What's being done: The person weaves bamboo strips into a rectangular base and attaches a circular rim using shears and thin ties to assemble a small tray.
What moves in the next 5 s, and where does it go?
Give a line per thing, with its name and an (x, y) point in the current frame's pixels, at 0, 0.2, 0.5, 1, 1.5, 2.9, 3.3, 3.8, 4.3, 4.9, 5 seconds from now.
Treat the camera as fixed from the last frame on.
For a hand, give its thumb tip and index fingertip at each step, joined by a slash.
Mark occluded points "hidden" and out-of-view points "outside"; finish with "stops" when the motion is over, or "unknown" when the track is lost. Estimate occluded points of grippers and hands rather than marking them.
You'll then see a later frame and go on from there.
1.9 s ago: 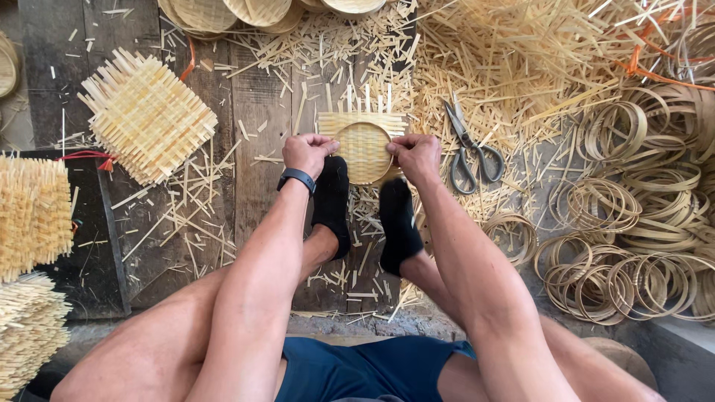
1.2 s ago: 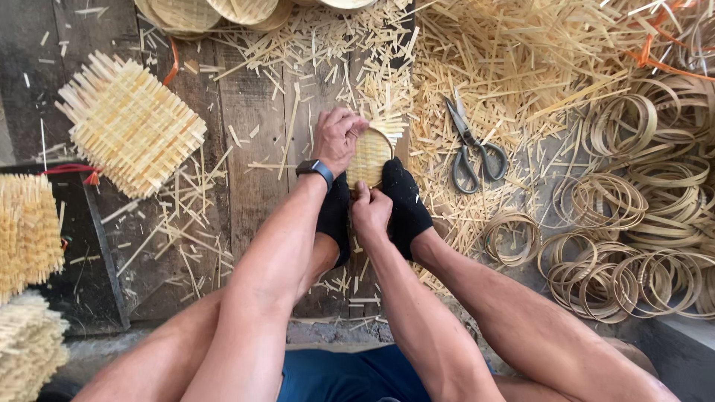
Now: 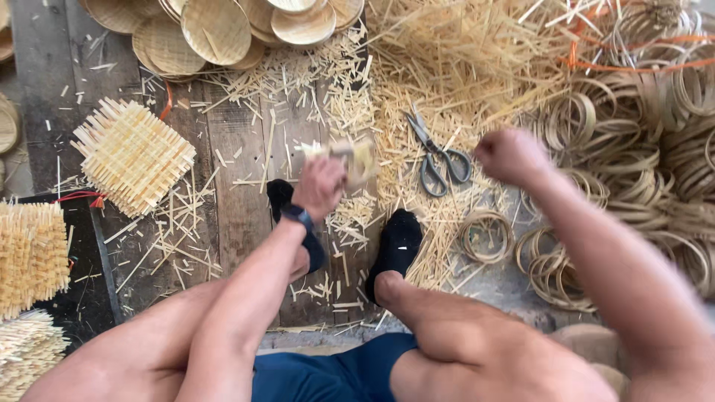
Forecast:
metal shears: (436, 156) (441, 162) (436, 159) (436, 184) (408, 173) (398, 168) (397, 170) (407, 173) (403, 168) (425, 162) (432, 155)
round wooden mold with block handle: (344, 160) (340, 185) (337, 182) (347, 170) (356, 168) (356, 174) (355, 175) (352, 178) (352, 178) (357, 182) (358, 181)
woven bamboo mat (tray base): (353, 163) (341, 186) (338, 179) (347, 167) (356, 166) (356, 172) (356, 174) (352, 176) (353, 176) (357, 180) (358, 180)
bamboo rim ring: (357, 163) (341, 184) (337, 180) (347, 168) (356, 167) (356, 173) (356, 174) (352, 177) (352, 177) (357, 181) (358, 181)
left hand: (341, 175)/(343, 175) (331, 213)/(334, 210) (348, 187)/(347, 166) (356, 183)/(346, 156) (371, 182)/(358, 158) (362, 186)/(366, 170) (358, 191)/(363, 163) (361, 189)/(354, 153) (366, 194)/(367, 169) (351, 196)/(373, 190) (357, 197)/(376, 187)
right hand: (476, 152)/(479, 153) (446, 190)/(457, 174) (446, 186)/(461, 166) (429, 194)/(451, 198) (426, 185)/(440, 175) (410, 173)/(431, 162) (420, 177)/(430, 164) (426, 176)/(435, 167) (419, 179)/(436, 165) (433, 177)/(451, 165) (436, 175)/(457, 161)

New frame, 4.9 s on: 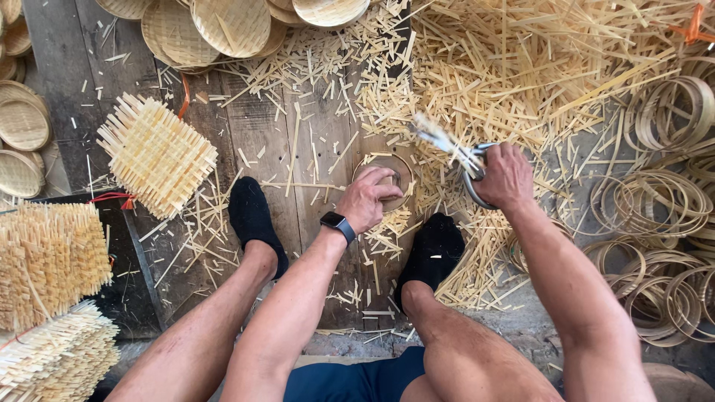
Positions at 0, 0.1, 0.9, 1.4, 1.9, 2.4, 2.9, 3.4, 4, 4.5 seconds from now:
metal shears: (464, 156) (472, 148) (478, 146) stops
round wooden mold with block handle: (382, 182) (383, 183) (392, 194) (384, 196) (392, 212) (404, 200) (374, 189) (358, 178) (353, 176) hidden
woven bamboo mat (tray base): (382, 182) (383, 182) (390, 194) (383, 195) (392, 193) (331, 169) outside stops
bamboo rim ring: (382, 182) (383, 182) (390, 192) (383, 195) (392, 193) (331, 169) outside stops
woven bamboo mat (tray base): (158, 154) (158, 154) (158, 154) (158, 154) (158, 154) (158, 154) (158, 154) (143, 144) (113, 76) (358, 185)
left hand: (374, 199)/(399, 194) (381, 202)/(403, 191) (375, 177)/(367, 172) (365, 194)/(367, 199) (388, 205)/(383, 192) (319, 132)/(319, 144) (361, 176)/(359, 182) (203, 176)/(166, 147) (130, 118)/(135, 113) (337, 197)/(311, 174)
right hand: (472, 174)/(495, 160) (476, 171)/(503, 155) (412, 179)/(415, 181) (408, 204)/(413, 205) (387, 215)/(395, 211) (420, 204)/(411, 203) (402, 187)/(379, 182) (384, 190)/(380, 194) (397, 181)/(387, 185) (384, 190)/(387, 179)

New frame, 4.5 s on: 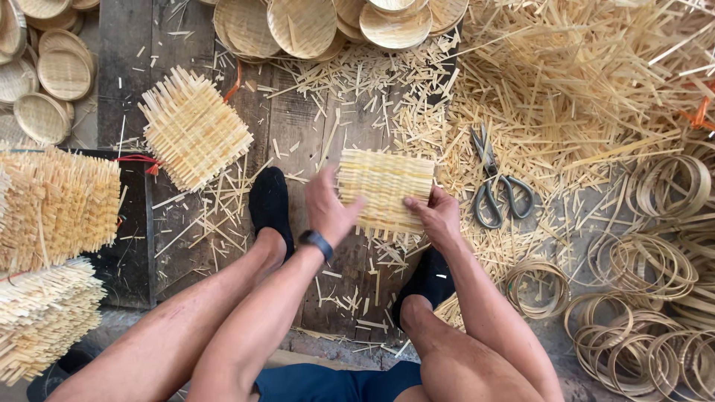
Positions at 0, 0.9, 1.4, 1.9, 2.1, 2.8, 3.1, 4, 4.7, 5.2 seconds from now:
bamboo rim ring: hidden (552, 283) (561, 277) (497, 221) (472, 243) (421, 271) (404, 269) (409, 204) (399, 180) (397, 184)
left hand: (363, 199)/(342, 173) (355, 177)/(328, 156) (353, 148)/(326, 122) (519, 219)/(538, 218) (467, 199)/(478, 218) (378, 156)/(391, 216) (358, 167)/(375, 219) (375, 154)/(367, 177) (371, 170)/(368, 166) (369, 177)/(365, 170)
right hand: (407, 201)/(410, 192) (519, 249)/(537, 253) (601, 279)/(609, 282) (539, 230)/(534, 215) (515, 253)/(514, 221) (400, 228)/(406, 212) (388, 222)/(386, 209) (447, 161)/(455, 195) (431, 181)/(439, 177) (426, 184)/(429, 181)

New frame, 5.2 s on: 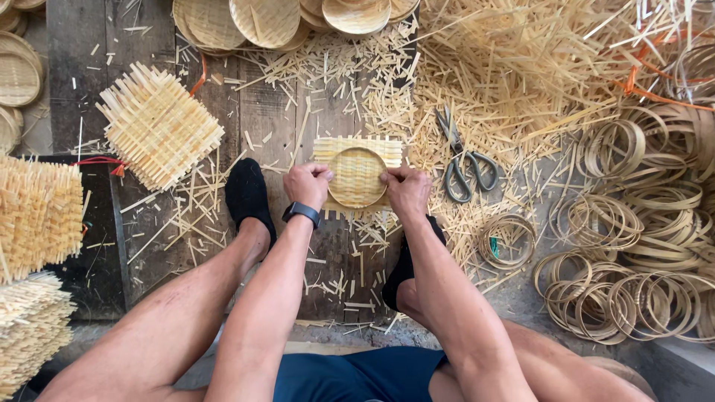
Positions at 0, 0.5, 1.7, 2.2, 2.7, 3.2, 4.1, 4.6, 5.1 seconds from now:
metal shears: (461, 159) (461, 159) (461, 159) (461, 159) (461, 159) (448, 165) (419, 184) (424, 175) (429, 174)
round wooden mold with block handle: hidden hidden hidden hidden (365, 157) (360, 184) (369, 174) stops
woven bamboo mat (tray base): (357, 174) (357, 174) (368, 171) (360, 172) (381, 161) (373, 180) (376, 167) (382, 164) (384, 166)
bamboo rim ring: (357, 178) (357, 176) (365, 177) (360, 178) (376, 156) (360, 184) (369, 174) stops
left hand: (330, 173)/(325, 166) (332, 173)/(324, 166) (363, 141)/(364, 143) (362, 144)/(358, 151) (363, 161)/(365, 149) (367, 198)/(350, 168) (372, 185)/(372, 161) (384, 188)/(380, 163) (380, 186)/(372, 156)
right hand: (385, 175)/(388, 172) (385, 175)/(389, 170) (355, 199)/(351, 214) (383, 161)/(384, 172) (504, 144)/(522, 151) (454, 196)/(472, 175) (439, 193)/(447, 186) (441, 180)/(452, 175) (438, 183)/(455, 175)

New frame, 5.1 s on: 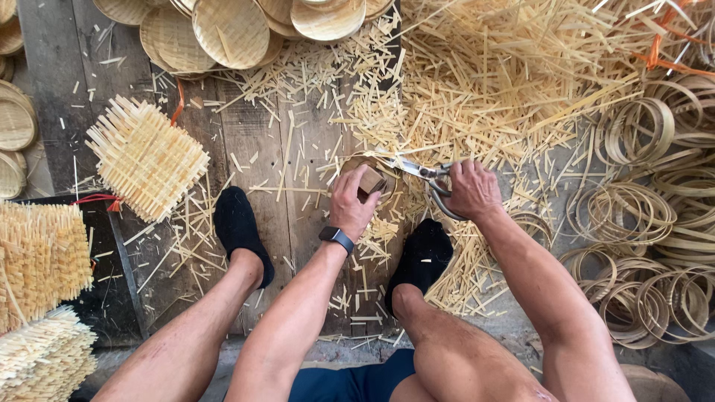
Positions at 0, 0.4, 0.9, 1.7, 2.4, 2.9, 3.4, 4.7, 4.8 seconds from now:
metal shears: (430, 175) (430, 173) (418, 172) (417, 176) (428, 176) (472, 154) stops
round wooden mold with block handle: (370, 181) (368, 180) (375, 183) (376, 187) (370, 186) (370, 191) (386, 202) (397, 209) (399, 209)
woven bamboo mat (tray base): (370, 181) (367, 180) (374, 183) (375, 187) (369, 186) (369, 192) (384, 205) (340, 182) (307, 70)
bamboo rim ring: (370, 181) (367, 180) (374, 183) (375, 187) (369, 186) (369, 192) (384, 205) (340, 182) (307, 70)
left hand: (378, 193)/(365, 164) (363, 196)/(379, 169) (380, 198)/(374, 169) (379, 201)/(378, 175) (368, 203)/(383, 190) (358, 177)/(350, 166) (369, 186)/(364, 181) (323, 156)/(327, 154) (269, 98)/(281, 86)
right hand: (440, 184)/(460, 173) (441, 183)/(463, 170) (435, 183)/(455, 166) (431, 188)/(455, 168) (454, 183)/(463, 178) (428, 191)/(439, 178) (403, 186)/(407, 189) (419, 202)/(412, 210) (419, 201)/(414, 212)

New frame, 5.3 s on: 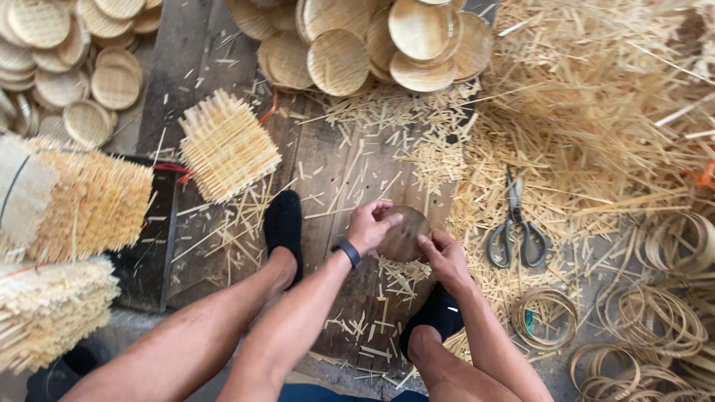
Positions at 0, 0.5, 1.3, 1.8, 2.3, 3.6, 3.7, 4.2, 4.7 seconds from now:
woven bamboo mat (tray base): (229, 145) (223, 136) (366, 160) (406, 226) (410, 215) (446, 263) stops
bamboo rim ring: hidden hidden hidden (557, 314) (557, 314) (599, 271) (578, 275) (518, 252) (437, 204)
left hand: (398, 217)/(391, 206) (246, 177)/(234, 152) (343, 202)/(349, 201) (378, 221)/(372, 211) (377, 216)/(374, 208) (573, 285)/(574, 273) (562, 270)/(569, 270) (493, 207)/(492, 224) (437, 178)/(447, 196)
right hand: (419, 236)/(416, 235) (420, 232)/(415, 240) (452, 221)/(431, 220) (427, 229)/(431, 231) (491, 241)/(492, 239) (559, 288)/(571, 292) (588, 308)/(596, 306) (610, 295)/(645, 284) (538, 299)/(533, 270)

